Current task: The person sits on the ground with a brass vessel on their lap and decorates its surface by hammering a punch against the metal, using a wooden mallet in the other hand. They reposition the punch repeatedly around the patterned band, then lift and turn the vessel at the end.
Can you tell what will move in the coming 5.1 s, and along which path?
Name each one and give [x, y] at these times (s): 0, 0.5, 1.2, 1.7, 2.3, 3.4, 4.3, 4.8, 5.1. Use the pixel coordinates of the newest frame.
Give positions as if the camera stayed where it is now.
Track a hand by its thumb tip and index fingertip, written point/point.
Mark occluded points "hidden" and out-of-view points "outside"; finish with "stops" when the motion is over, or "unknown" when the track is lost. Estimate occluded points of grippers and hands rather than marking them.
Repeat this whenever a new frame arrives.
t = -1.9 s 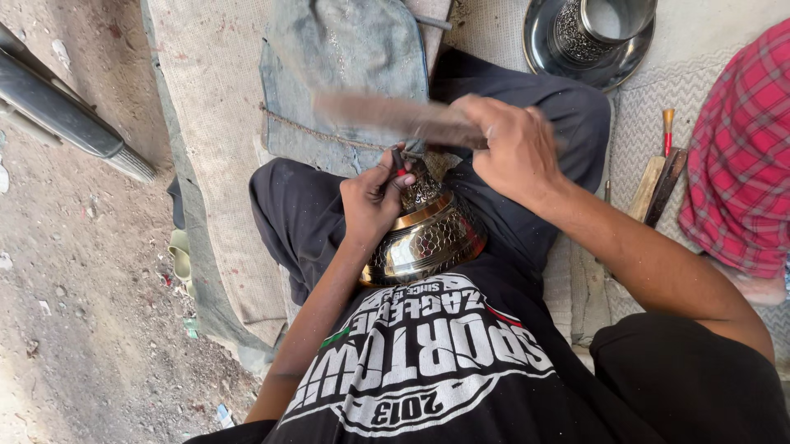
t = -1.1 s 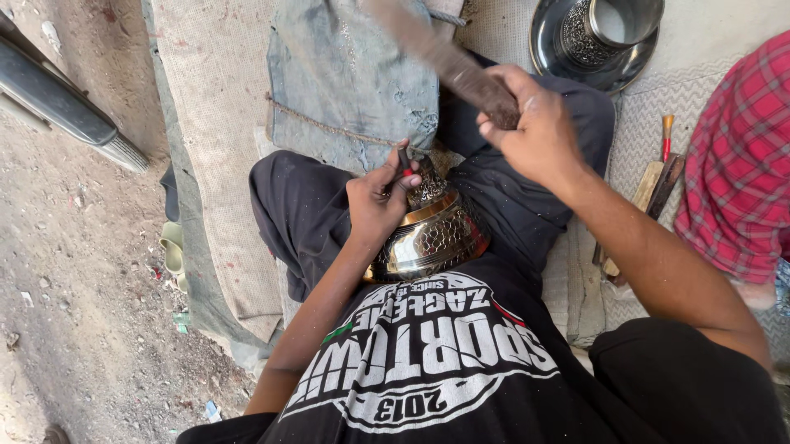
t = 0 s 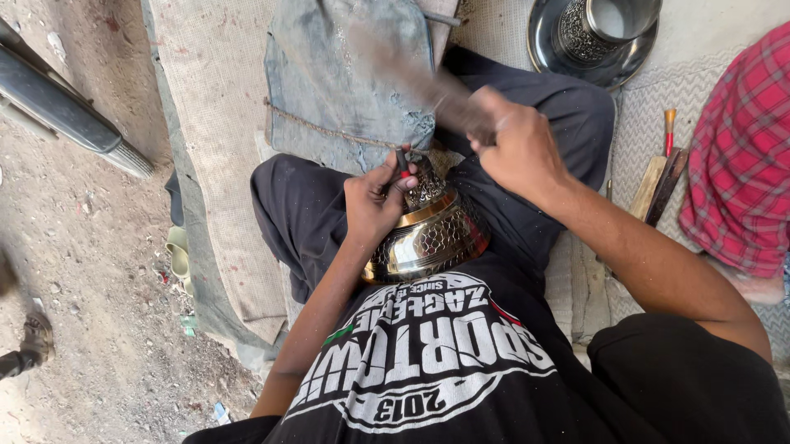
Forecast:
wooden mallet stick: [444, 99] [451, 129] [479, 108] [459, 108] [459, 116] [452, 122] [391, 107] [385, 94] [406, 115]
metal punch with red band: [404, 169] [401, 166] [403, 161] [401, 161] [395, 157] [365, 145] [360, 160] stops
left hand: [411, 176]/[408, 163] [408, 173]/[406, 152] [399, 174]/[410, 149] [397, 172]/[407, 155] [393, 169]/[405, 149] [379, 151]/[372, 121] [370, 167]/[357, 135] [375, 160]/[363, 132] [377, 162]/[361, 129]
right hand: [484, 143]/[466, 123] [485, 134]/[464, 118] [506, 135]/[499, 95] [485, 159]/[482, 133] [476, 173]/[478, 148] [478, 165]/[486, 143] [422, 111]/[391, 92] [423, 112]/[401, 90] [432, 113]/[406, 92]

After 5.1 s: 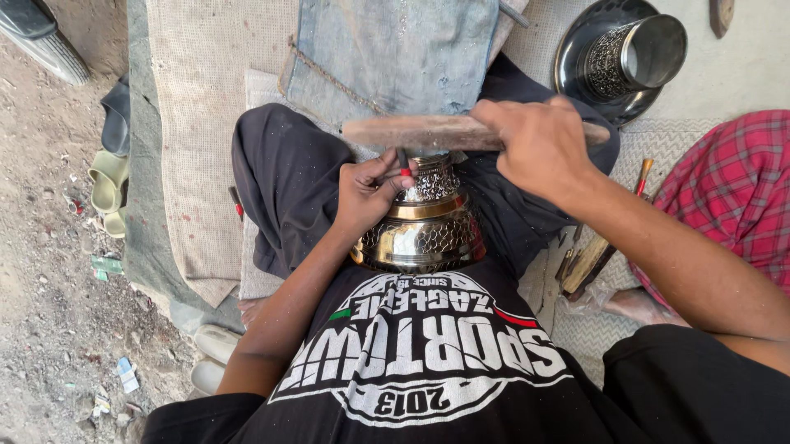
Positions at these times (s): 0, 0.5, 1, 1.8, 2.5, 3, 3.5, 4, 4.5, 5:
wooden mallet stick: [469, 133] [456, 106] [470, 130] [494, 63] [459, 118] [450, 101] [460, 135] [480, 85] [465, 140] [487, 125]
metal punch with red band: [405, 166] [406, 164] [407, 165] [406, 161] [408, 165] [408, 167] [408, 165] [407, 165] [406, 163] [360, 154]
left hand: [419, 174]/[412, 133] [420, 174]/[417, 136] [419, 173]/[417, 132] [418, 169]/[421, 145] [413, 180]/[417, 143] [412, 180]/[417, 146] [411, 178]/[420, 141] [413, 178]/[422, 140] [412, 172]/[423, 138] [376, 157]/[365, 115]
right hand: [498, 139]/[479, 110] [488, 145]/[479, 112] [500, 145]/[481, 119] [503, 131]/[494, 106] [492, 149]/[482, 119] [492, 154]/[478, 131] [487, 155]/[477, 125] [486, 153]/[486, 125] [496, 159]/[489, 139] [495, 185]/[505, 160]

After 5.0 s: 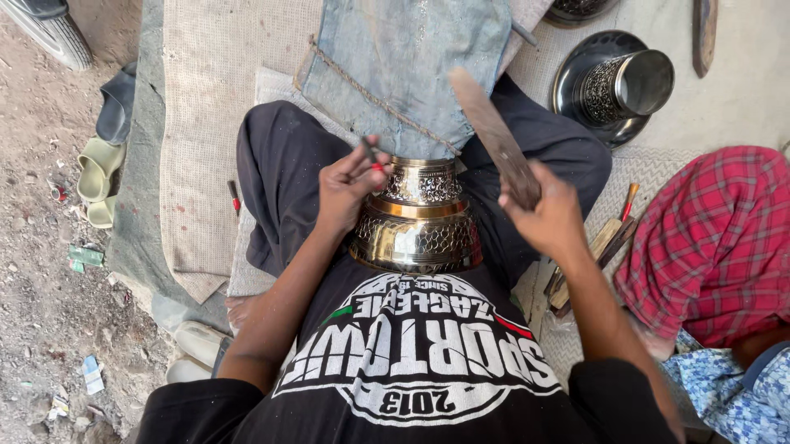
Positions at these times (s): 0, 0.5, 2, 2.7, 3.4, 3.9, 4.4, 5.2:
wooden mallet stick: [496, 142] [504, 205] [516, 132] [513, 127] [492, 117] [485, 124] [515, 83] [498, 77]
metal punch with red band: [374, 159] [368, 176] [438, 166] [436, 162] [437, 160] [436, 159] stops
engraved brass vessel: [417, 218] [426, 226] [441, 215] stops
left hand: [390, 164]/[381, 123] [386, 175]/[370, 140] [447, 178]/[443, 156] [441, 173]/[442, 164] [442, 170]/[441, 155] [439, 170]/[440, 151] [439, 166]/[444, 150] [439, 162]/[442, 142]
right hand: [501, 199]/[511, 176] [487, 250]/[489, 257] [556, 138]/[537, 120] [558, 139]/[528, 108] [538, 142]/[520, 114] [533, 139]/[506, 114] [550, 101]/[539, 69] [524, 125]/[527, 94]

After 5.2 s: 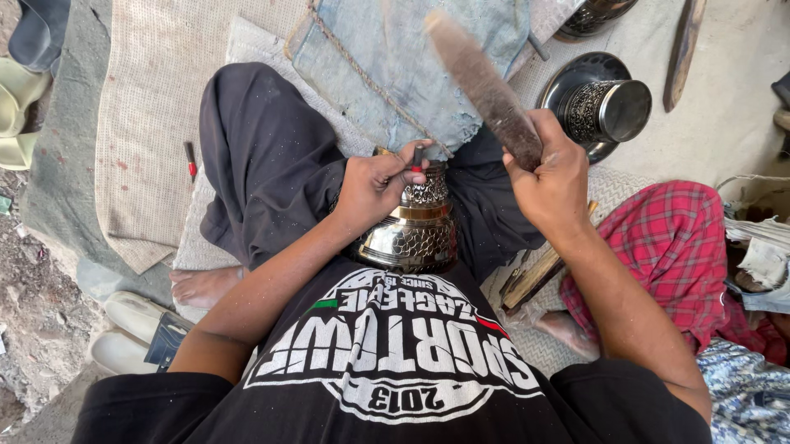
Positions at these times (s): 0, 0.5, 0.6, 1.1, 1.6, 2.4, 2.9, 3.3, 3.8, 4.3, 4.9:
wooden mallet stick: [491, 99] [484, 146] [484, 103] [477, 150] [497, 146] [480, 142] [490, 145] [496, 151] [484, 116] [483, 157] [500, 190]
metal punch with red band: [417, 164] [414, 161] [414, 160] [415, 164] [410, 168] [412, 167] [416, 171] [417, 172] [415, 171] [412, 171] [435, 187]
left hand: [416, 172]/[423, 153] [414, 169]/[413, 163] [411, 170]/[416, 159] [417, 173]/[422, 163] [417, 181]/[424, 144] [419, 179]/[418, 146] [431, 178]/[433, 141] [432, 177]/[435, 142] [431, 178]/[435, 145] [425, 178]/[429, 145] [430, 201]/[455, 172]
right hand: [509, 153]/[518, 123] [521, 167]/[504, 133] [504, 155]/[510, 124] [516, 171]/[501, 145] [537, 182]/[530, 144] [519, 162]/[499, 134] [521, 167]/[504, 131] [520, 165]/[505, 136] [503, 164]/[507, 135] [509, 168]/[493, 148] [519, 219]/[519, 187]

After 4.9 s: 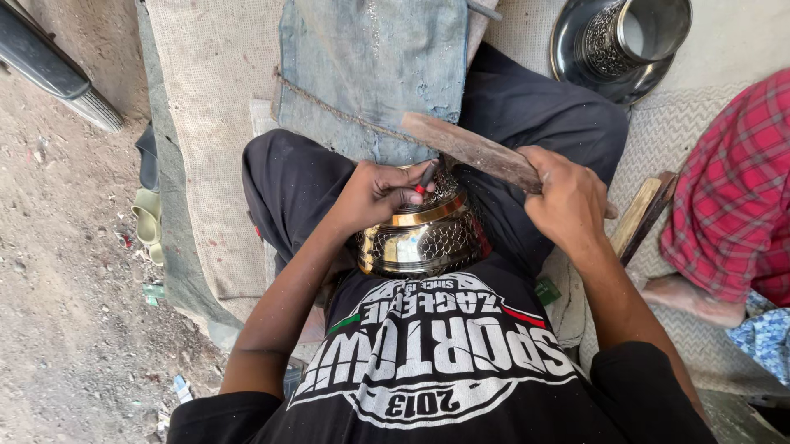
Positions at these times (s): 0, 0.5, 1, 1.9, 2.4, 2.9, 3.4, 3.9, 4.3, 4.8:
wooden mallet stick: [500, 162] [552, 103] [485, 161] [498, 180] [488, 191] [487, 203] [505, 167] [517, 122] [480, 99] [490, 102]
metal punch with red band: [423, 183] [425, 182] [426, 181] [424, 183] [405, 188] [349, 186] [394, 166] [438, 172] stops
engraved brass vessel: [423, 226] [423, 226] [423, 226] [423, 226] [423, 226] [421, 220] [438, 216] [447, 216] stops
left hand: [424, 198]/[438, 161] [429, 197]/[437, 159] [427, 197]/[435, 175] [426, 197]/[436, 177] [411, 193]/[416, 157] [363, 178]/[346, 150] [403, 179]/[390, 144] [446, 179]/[437, 156] [447, 180]/[436, 154] [443, 177]/[439, 164]
right hand: [534, 185]/[519, 151] [518, 177]/[534, 146] [519, 199]/[512, 174] [524, 210]/[518, 167] [505, 232]/[516, 197] [478, 248]/[490, 234] [498, 196]/[492, 191] [558, 140]/[557, 123] [527, 111]/[503, 93] [535, 122]/[515, 95]

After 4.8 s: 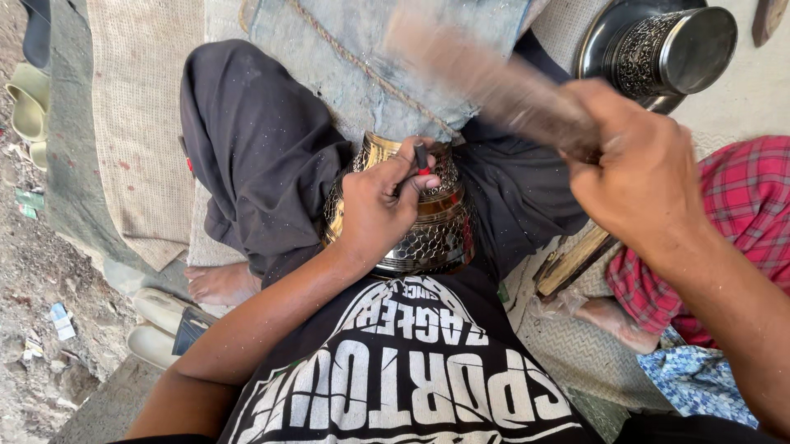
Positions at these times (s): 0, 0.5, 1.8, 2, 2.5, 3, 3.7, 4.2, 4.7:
wooden mallet stick: [518, 101] [519, 135] [509, 84] [510, 92] [477, 88] [493, 92] [492, 126] [515, 122] [572, 118]
metal punch with red band: [423, 164] [421, 163] [412, 136] [409, 137] [414, 138] [417, 143] [411, 147] [406, 137] [424, 145]
left hand: [424, 175]/[424, 158] [426, 173]/[426, 160] [420, 147]/[422, 95] [423, 147]/[422, 93] [406, 146]/[421, 114] [400, 150]/[407, 148] [395, 152]/[415, 138] [420, 154]/[416, 104] [399, 149]/[441, 117]
right hand: [566, 146]/[555, 103] [561, 150]/[539, 114] [521, 143]/[542, 114] [559, 111]/[551, 80] [535, 120]/[517, 85] [522, 123]/[525, 91] [536, 146]/[520, 113] [575, 166]/[565, 132] [535, 165]/[549, 125]

